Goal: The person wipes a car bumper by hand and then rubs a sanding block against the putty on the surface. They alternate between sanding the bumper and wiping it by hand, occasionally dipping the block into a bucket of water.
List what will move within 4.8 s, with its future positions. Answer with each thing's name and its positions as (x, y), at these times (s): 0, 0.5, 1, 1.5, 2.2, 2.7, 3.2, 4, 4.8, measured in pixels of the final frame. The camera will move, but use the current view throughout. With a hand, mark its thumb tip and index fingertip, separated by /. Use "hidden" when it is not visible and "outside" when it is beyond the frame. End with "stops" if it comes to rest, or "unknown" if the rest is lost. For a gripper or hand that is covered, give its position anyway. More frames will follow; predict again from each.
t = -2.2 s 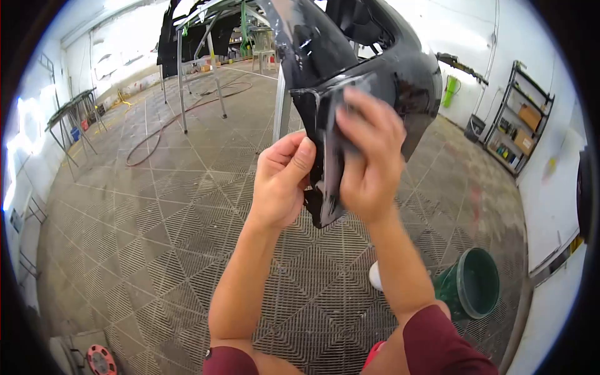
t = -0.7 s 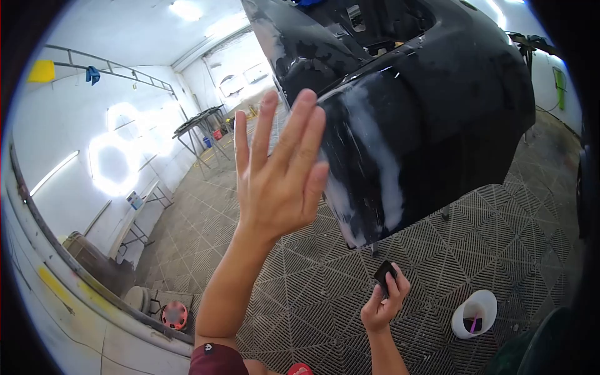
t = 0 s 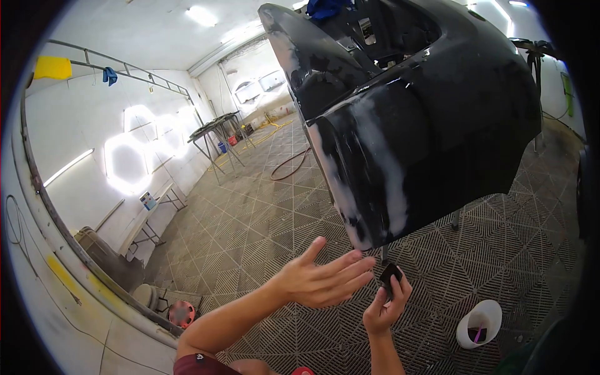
black sanding block wrapped in sandpaper: (391, 278) (391, 276) (389, 277) (390, 276) (394, 277) (398, 278) (379, 271) (375, 241) (381, 246)
left hand: (349, 283)/(369, 262) (303, 156)/(313, 118) (287, 166)/(317, 125) (320, 213)/(367, 207) (355, 234)/(366, 199) (360, 268)/(375, 248) (316, 182)/(354, 178) (331, 196)/(368, 186) (335, 193)/(364, 193)
right hand: (383, 286)/(391, 274) (383, 286)/(390, 274) (382, 285)/(389, 273) (382, 286)/(390, 274) (386, 286)/(395, 274) (389, 287)/(401, 274) (370, 275)/(380, 263) (365, 247)/(373, 233) (372, 250)/(379, 238)

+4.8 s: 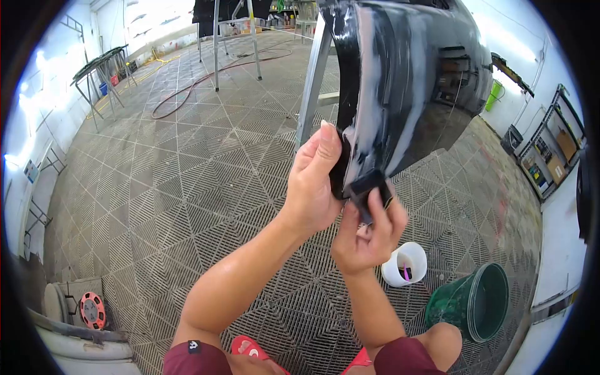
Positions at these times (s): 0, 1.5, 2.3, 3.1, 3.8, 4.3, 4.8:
black sanding block wrapped in sandpaper: (368, 194) (355, 178) (370, 137) (347, 282) (343, 291) (334, 291) (326, 300)
left hand: (322, 115)/(365, 122) (308, 127)/(355, 124) (321, 114)/(355, 119) (339, 114)/(343, 123) (372, 206)/(329, 116) (398, 157)/(307, 70) (423, 92)/(434, 24)
right hand: (349, 198)/(373, 183) (356, 178)/(353, 149) (361, 136)/(378, 102) (361, 285)/(344, 276) (340, 299)/(334, 287) (331, 296)/(328, 291) (323, 309)/(322, 303)

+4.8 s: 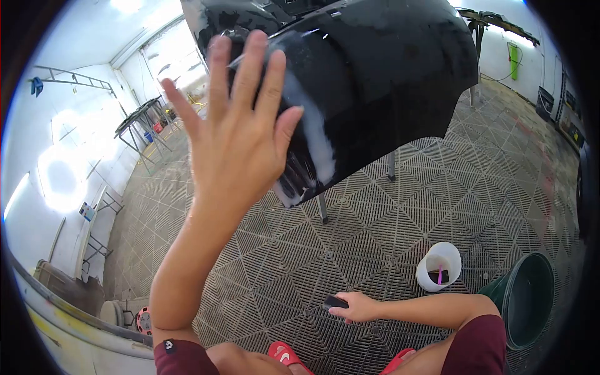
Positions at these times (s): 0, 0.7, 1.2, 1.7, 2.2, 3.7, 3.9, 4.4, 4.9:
black sanding block wrapped in sandpaper: (337, 303) (532, 236) (511, 189) (404, 77) (380, 235) (323, 226) (324, 224) (324, 223) (334, 231)
left hand: (295, 108)/(271, 52) (333, 280)/(337, 267) (365, 288)/(371, 274) (354, 202)/(364, 178) (324, 153)/(344, 92) (312, 206)/(324, 210) (313, 212)/(323, 213) (314, 209)/(319, 206) (245, 142)/(268, 143)
right hand: (330, 310)/(334, 306) (529, 242)/(532, 227) (509, 311)/(509, 305) (414, 88)/(392, 51) (388, 244)/(383, 230) (316, 232)/(321, 212) (318, 235)/(323, 220) (314, 236)/(318, 218) (329, 240)/(330, 226)

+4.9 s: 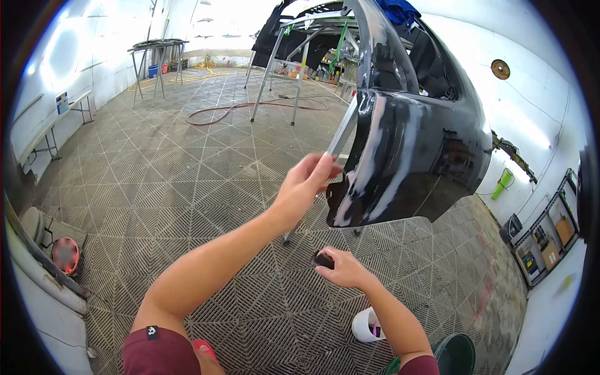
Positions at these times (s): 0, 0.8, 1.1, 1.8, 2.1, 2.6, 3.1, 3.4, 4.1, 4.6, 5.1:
black sanding block wrapped in sandpaper: (324, 261) (345, 225) (355, 165) (364, 101) (360, 109) (364, 106) (361, 102) (360, 116) (354, 146) (361, 158) (357, 135)
left hand: (324, 153)/(330, 163) (345, 143)/(367, 147) (344, 181)/(362, 175) (344, 180)/(360, 175) (343, 179)/(358, 175) (347, 183)/(361, 177) (344, 184)/(358, 178) (344, 184)/(358, 179) (342, 181)/(355, 174) stops
right hand: (318, 267)/(320, 255) (334, 239)/(329, 207) (363, 176)/(350, 141) (364, 116)/(356, 87) (365, 126)/(354, 98) (370, 125)/(356, 94) (365, 118)/(354, 86) (364, 132)/(352, 96) (357, 157)/(345, 127) (362, 188)/(342, 156) (366, 147)/(347, 116)

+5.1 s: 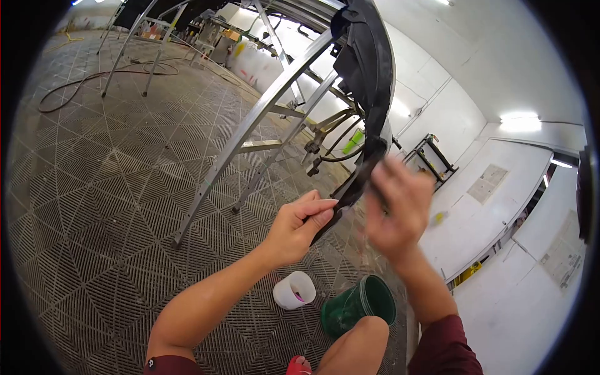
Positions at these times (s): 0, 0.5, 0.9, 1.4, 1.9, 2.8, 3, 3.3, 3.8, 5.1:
black sanding block wrapped in sandpaper: (376, 182) (343, 235) (286, 322) (287, 331) (287, 320) (286, 323) (288, 322) (285, 322) (282, 322) (365, 220)
left hand: (330, 211)/(336, 202) (323, 212)/(330, 203) (367, 179)/(364, 172) (388, 162)/(377, 160) (345, 227)/(344, 208) (382, 172)/(363, 165) (364, 199)/(357, 170) (357, 224)/(359, 162) (375, 182)/(355, 166) (330, 213)/(341, 206)
right hand: (373, 188)/(377, 166) (346, 248)/(348, 232) (294, 330)/(283, 323) (295, 336)/(283, 331) (294, 327)/(283, 317) (293, 330)/(281, 321) (295, 329)/(283, 321) (295, 329)/(282, 321) (291, 329)/(278, 321) (355, 223)/(356, 210)

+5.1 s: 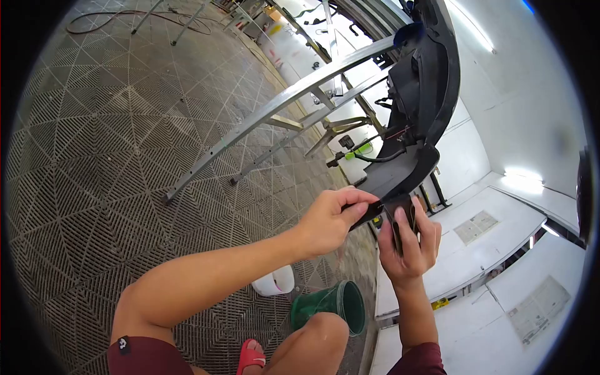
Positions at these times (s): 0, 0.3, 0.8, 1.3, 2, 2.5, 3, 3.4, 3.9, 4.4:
black sanding block wrapped in sandpaper: (401, 219) (400, 207) (404, 210) (388, 222) (397, 208) (391, 222) (393, 216) (390, 222) (389, 222) (396, 211)
right hand: (389, 220)/(398, 207) (389, 207)/(397, 192) (391, 211)/(398, 196) (383, 224)/(383, 211) (392, 215)/(393, 200) (382, 225)/(384, 213) (383, 228)/(385, 209) (386, 225)/(387, 211) (379, 231)/(379, 217) (389, 219)/(390, 204)

